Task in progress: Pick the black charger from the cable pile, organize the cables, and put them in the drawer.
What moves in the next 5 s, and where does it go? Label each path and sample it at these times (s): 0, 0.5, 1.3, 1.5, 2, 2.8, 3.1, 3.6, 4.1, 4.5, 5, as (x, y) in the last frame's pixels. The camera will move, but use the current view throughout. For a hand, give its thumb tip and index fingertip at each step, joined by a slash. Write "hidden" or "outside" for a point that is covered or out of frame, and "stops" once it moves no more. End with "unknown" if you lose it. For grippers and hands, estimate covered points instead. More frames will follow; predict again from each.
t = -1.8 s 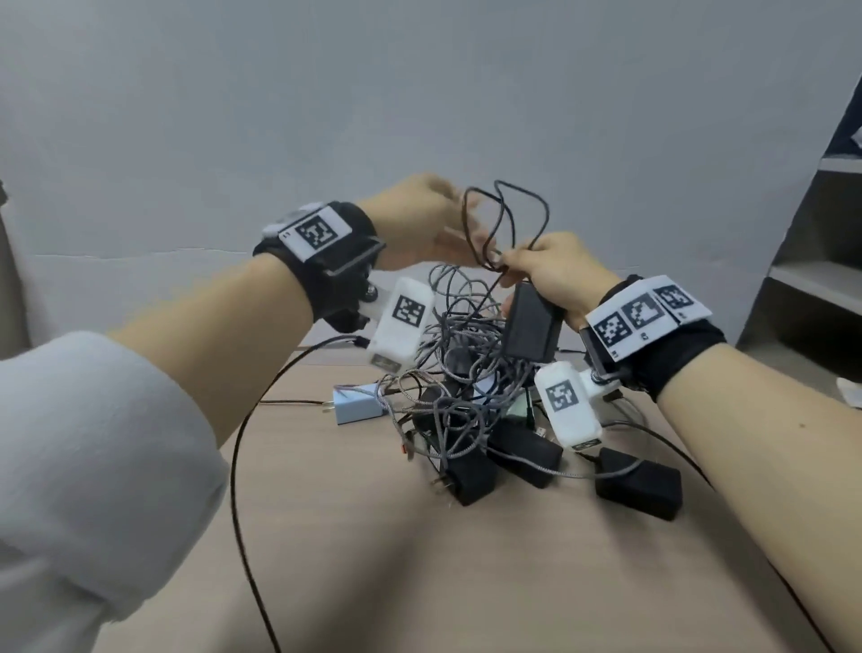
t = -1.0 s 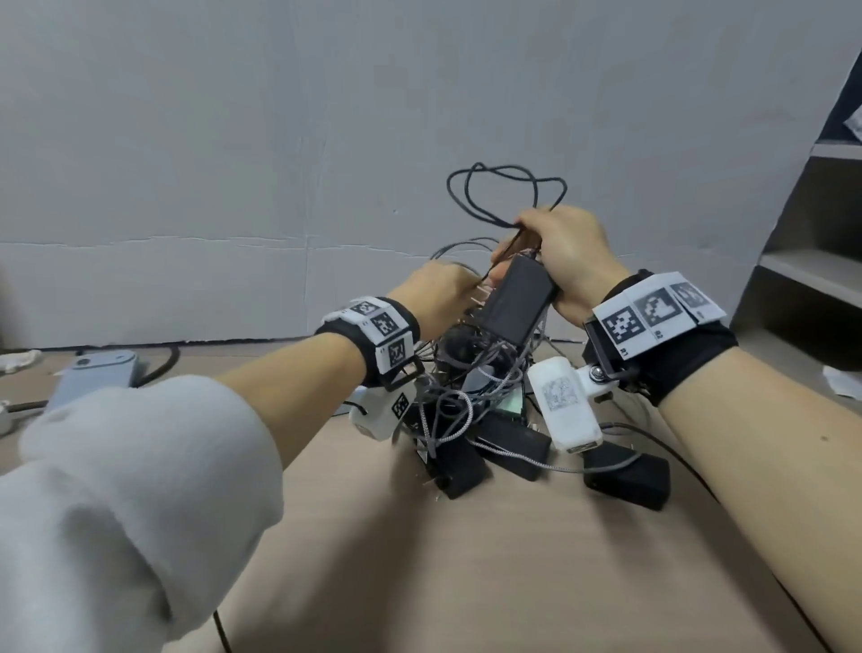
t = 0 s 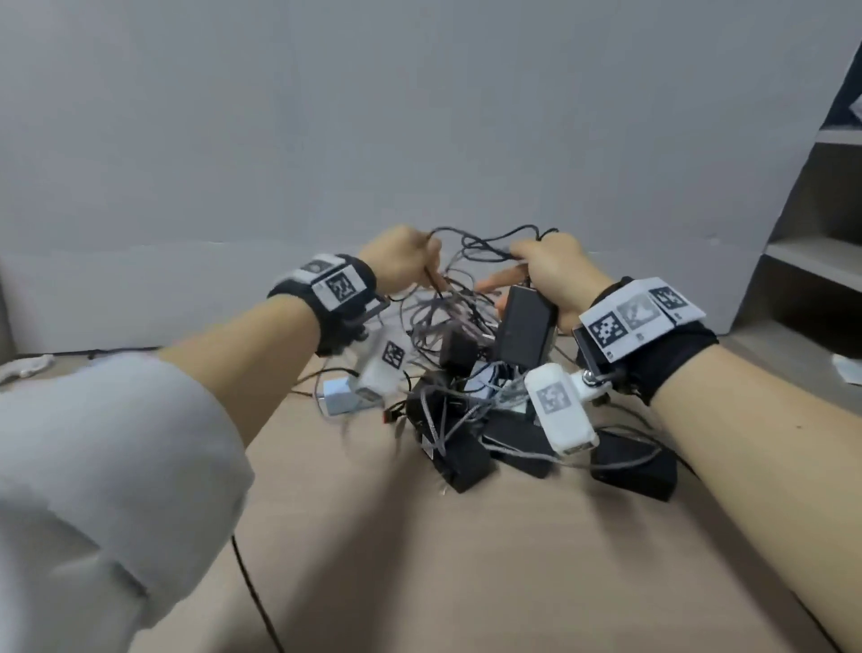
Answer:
black charger with thin black cord: (524, 327) (527, 298) (577, 250) (495, 172) (518, 202) (464, 124) (414, 122) (456, 227) (404, 260) (352, 277) (375, 271)
left hand: (442, 242)/(439, 275) (443, 187)/(454, 225) (587, 238)/(576, 259) (495, 158)/(494, 184) (527, 190)/(506, 195) (461, 109)/(450, 113) (413, 100)/(399, 114) (471, 216)/(440, 204) (413, 244)/(406, 252) (354, 252)/(341, 263) (375, 263)/(365, 250)
right hand: (512, 249)/(518, 256) (531, 222)/(530, 232) (629, 218)/(630, 226) (656, 256)/(653, 257) (663, 275)/(651, 277) (533, 325)/(535, 323) (610, 259)/(601, 273) (603, 248)/(598, 216) (489, 278)/(472, 261) (466, 277)/(458, 284) (446, 297)/(448, 308)

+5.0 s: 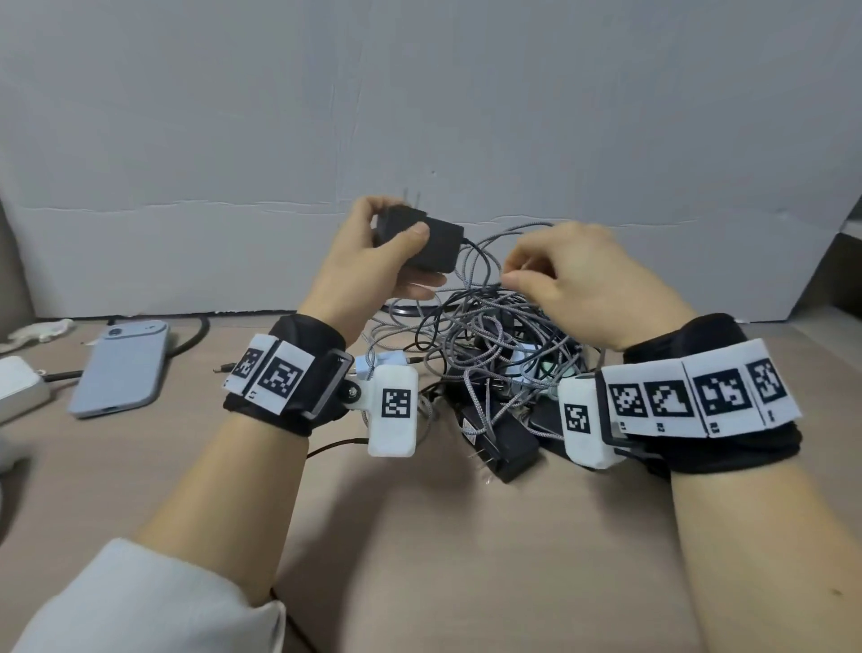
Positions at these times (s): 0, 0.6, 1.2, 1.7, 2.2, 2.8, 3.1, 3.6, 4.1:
black charger with thin black cord: (422, 240) (456, 280) (471, 299) (484, 261) (444, 199) (484, 302) (484, 319) (459, 200) (465, 248)
left hand: (421, 231)/(408, 216) (455, 284)/(451, 258) (476, 282)/(471, 285) (453, 243)/(486, 240) (414, 203)/(422, 208) (468, 289)/(475, 261) (469, 287)/(484, 276) (419, 206)/(452, 205) (452, 240)/(436, 229)
right hand: (501, 271)/(503, 284) (503, 267)/(501, 259) (547, 237)/(534, 236) (506, 272)/(492, 290) (503, 308)/(473, 297) (504, 259)/(479, 249) (521, 253)/(507, 253) (484, 302)/(486, 314) (487, 291)/(471, 289)

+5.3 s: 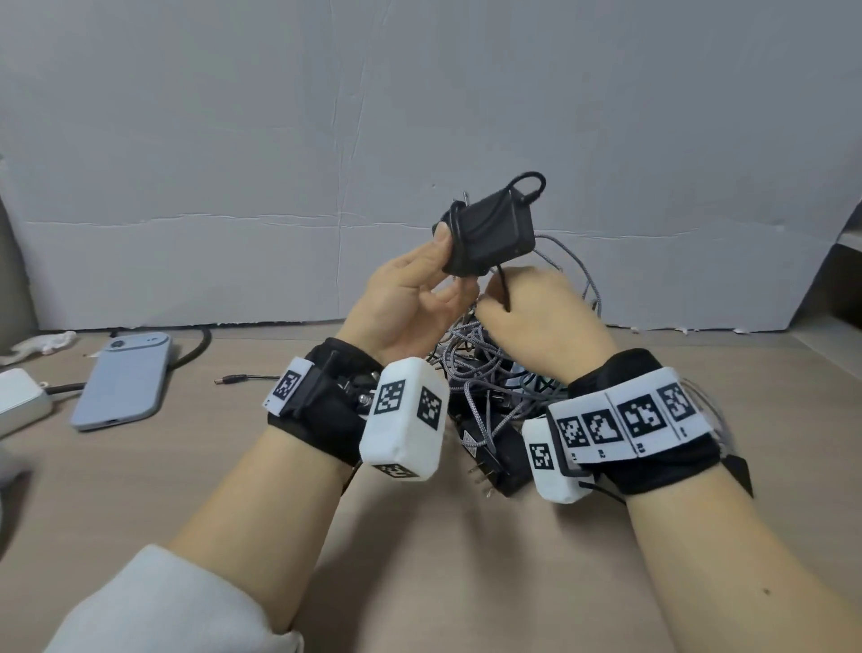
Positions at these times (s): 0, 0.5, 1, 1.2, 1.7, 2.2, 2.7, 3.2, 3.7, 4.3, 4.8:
black charger with thin black cord: (488, 232) (478, 276) (472, 345) (471, 342) (468, 337) (492, 300) (461, 245) (447, 283) (471, 291) (461, 296) (469, 304)
left hand: (447, 234)/(475, 236) (470, 274)/(451, 259) (459, 314)/(475, 303) (453, 311)/(481, 300) (449, 304)/(488, 306) (465, 275)/(492, 281) (428, 243)/(454, 251) (446, 266)/(443, 241) (452, 252)/(448, 253) (452, 284)/(453, 283) (458, 293)/(464, 291)
right hand: (484, 300)/(502, 319) (446, 342)/(484, 351) (522, 271)/(510, 278) (524, 262)/(539, 295) (505, 289)/(512, 324) (480, 326)/(468, 304) (456, 329)/(463, 320) (463, 309)/(463, 317) (479, 250)/(497, 262) (488, 276)/(499, 291) (470, 299)/(497, 294)

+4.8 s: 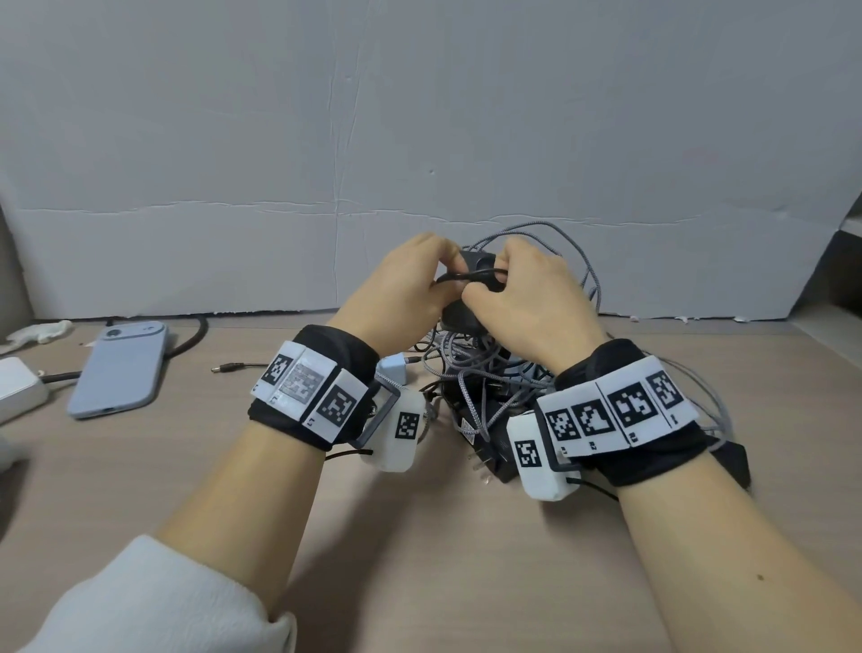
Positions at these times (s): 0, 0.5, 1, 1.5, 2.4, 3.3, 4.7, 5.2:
black charger with thin black cord: (467, 291) (455, 292) (472, 303) (469, 306) (455, 271) (450, 262) (451, 260) (458, 292)
left hand: (457, 280)/(462, 277) (446, 283)/(450, 278) (461, 295)/(461, 288) (466, 285)/(469, 281) (458, 265)/(442, 257) (450, 251)/(435, 245) (442, 246)/(434, 232) (440, 258)/(446, 252)
right hand: (468, 285)/(495, 281) (482, 267)/(483, 280) (478, 234)/(473, 240) (483, 254)/(487, 256) (478, 285)/(491, 274) (452, 274)/(469, 254) (499, 238)/(501, 243) (487, 251)/(490, 251)

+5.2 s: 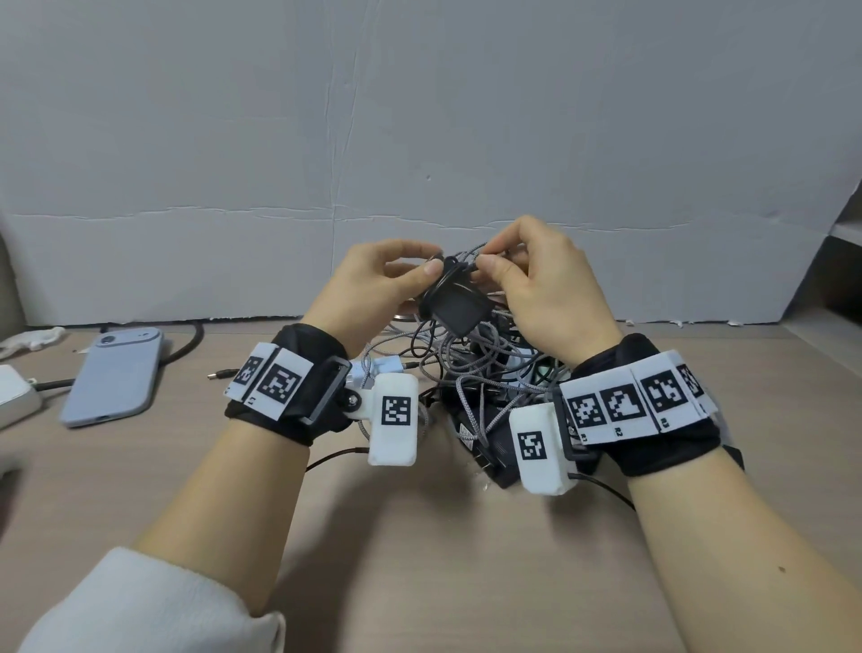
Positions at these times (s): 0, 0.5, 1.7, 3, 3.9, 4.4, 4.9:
black charger with thin black cord: (455, 298) (469, 308) (689, 272) outside outside outside hidden
left hand: (437, 264)/(442, 258) (447, 281)/(467, 259) (676, 250)/(646, 285) outside outside outside outside
right hand: (484, 257)/(487, 257) (493, 246)/(492, 256) (644, 322)/(666, 226) outside outside outside outside

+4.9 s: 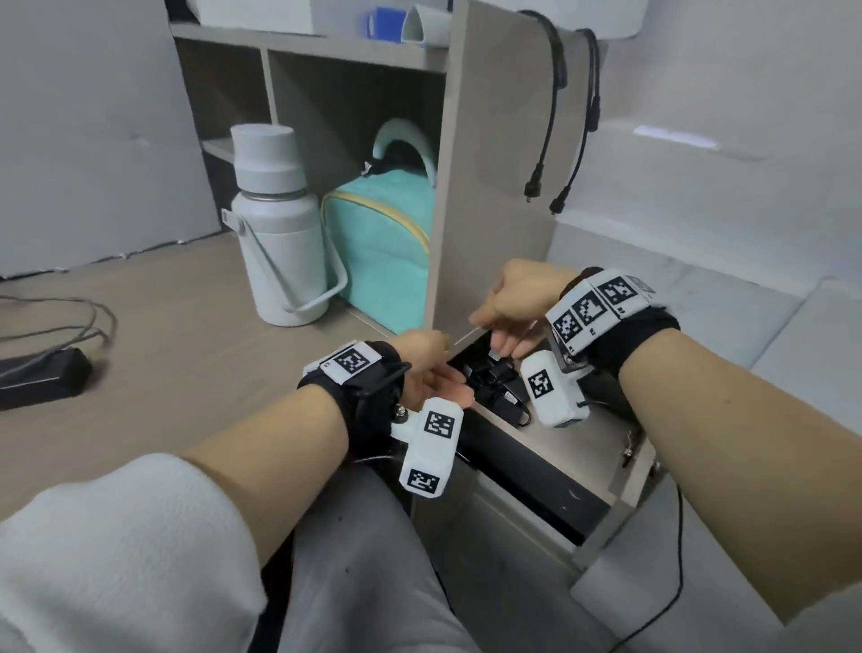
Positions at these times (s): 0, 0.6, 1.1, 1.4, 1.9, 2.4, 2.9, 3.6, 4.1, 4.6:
left hand: (448, 349)/(458, 379) outside outside outside outside outside outside outside outside outside
right hand: (473, 323)/(490, 330) (6, 328)/(25, 312) outside outside outside outside outside outside outside outside

